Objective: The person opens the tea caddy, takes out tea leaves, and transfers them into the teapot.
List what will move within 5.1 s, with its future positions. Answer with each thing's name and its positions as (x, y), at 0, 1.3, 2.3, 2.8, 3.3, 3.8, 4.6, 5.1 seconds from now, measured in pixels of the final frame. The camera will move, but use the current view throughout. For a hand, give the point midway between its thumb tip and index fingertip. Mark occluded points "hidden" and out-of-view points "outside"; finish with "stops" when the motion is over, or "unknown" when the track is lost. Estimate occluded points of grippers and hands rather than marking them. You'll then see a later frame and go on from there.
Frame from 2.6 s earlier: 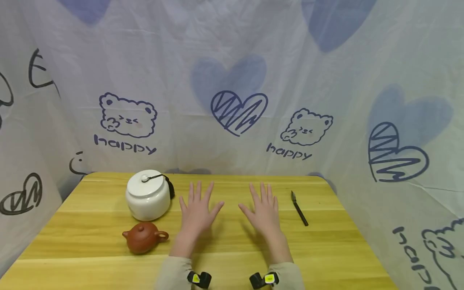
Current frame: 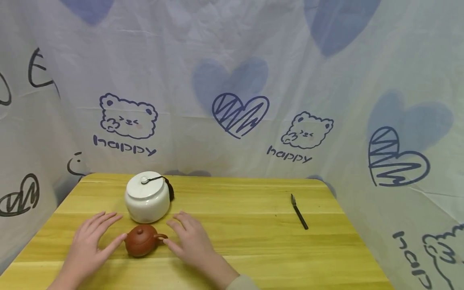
small red-brown clay teapot: (142, 242) (142, 242) (166, 241) (164, 242) (170, 241) (189, 235) (210, 224) (225, 216)
round red-brown teapot lid: (141, 233) (141, 233) (166, 230) (164, 231) (170, 228) (187, 223) (209, 214) (223, 208)
left hand: (129, 222) (143, 236) (165, 230) (164, 231) (169, 229) (185, 224) (206, 215) (220, 209)
right hand: (167, 227) (159, 235) (181, 239) (181, 239) (184, 237) (198, 228) (216, 217) (229, 212)

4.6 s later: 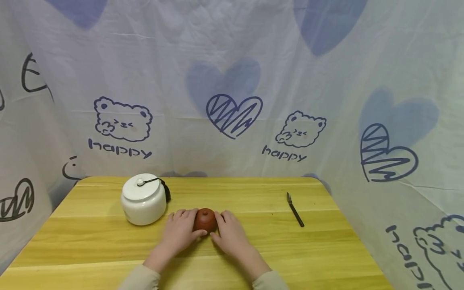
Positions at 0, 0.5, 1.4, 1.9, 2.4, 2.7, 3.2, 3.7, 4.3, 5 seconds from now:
small red-brown clay teapot: (205, 222) (220, 215) (231, 209) stops
round red-brown teapot lid: (205, 214) (220, 208) (232, 202) (231, 201) (231, 201) (231, 201) (232, 201) (232, 201) (235, 200) (252, 194)
left hand: (203, 215) (217, 209) (229, 202) stops
right hand: (213, 218) (226, 211) (238, 204) (239, 193) (233, 190) (231, 194) (231, 196) (231, 195) (237, 193) (253, 188)

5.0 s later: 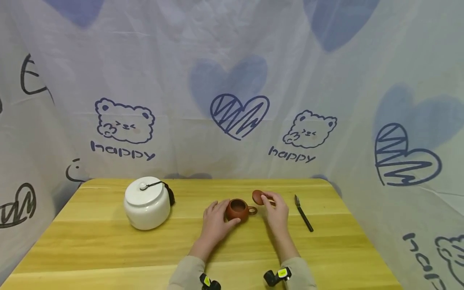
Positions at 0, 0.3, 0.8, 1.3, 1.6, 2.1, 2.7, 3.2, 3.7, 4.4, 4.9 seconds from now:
round red-brown teapot lid: (259, 197) (268, 196) (272, 200) (270, 202) (270, 203) (269, 206) stops
right hand: (259, 191) (267, 191) (272, 193) (270, 196) (270, 197) (269, 200) (269, 200) (270, 199) (272, 197) (276, 193) (275, 183)

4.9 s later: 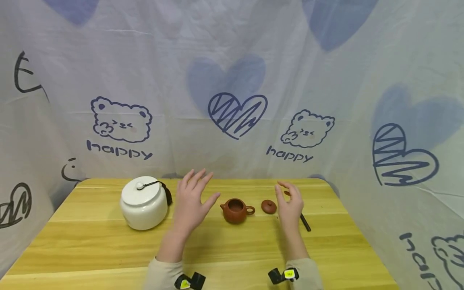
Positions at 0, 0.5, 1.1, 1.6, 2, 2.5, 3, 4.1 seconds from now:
left hand: (216, 183) (184, 177) (142, 176) (132, 179) (135, 184) (143, 187) stops
right hand: (273, 182) (251, 186) (213, 204) (186, 208) (176, 206) (164, 205) (161, 200) (158, 197)

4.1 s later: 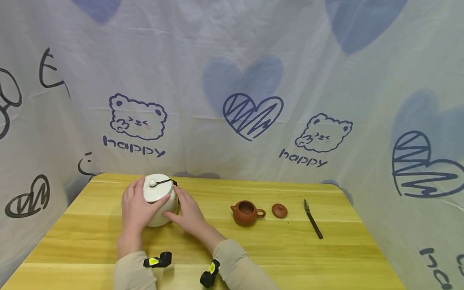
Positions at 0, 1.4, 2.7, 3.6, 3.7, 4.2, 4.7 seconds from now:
white tea caddy lid with black tassel: (155, 187) (148, 182) (111, 196) (104, 208) (105, 210) (109, 214) (110, 216)
left hand: (159, 184) (151, 179) (116, 190) (111, 201) (111, 203) (114, 207) (116, 210)

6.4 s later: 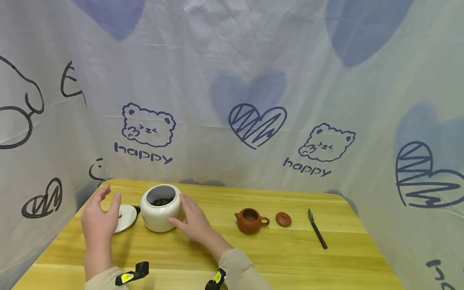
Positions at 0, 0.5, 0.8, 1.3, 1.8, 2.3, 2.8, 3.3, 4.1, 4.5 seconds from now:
left hand: (118, 188) (132, 185) (142, 183) (152, 185) (161, 189) (160, 194) stops
right hand: (176, 202) (187, 203) (203, 202) (248, 204) (293, 204) (310, 207) (319, 215) (318, 226) (317, 234) (319, 231)

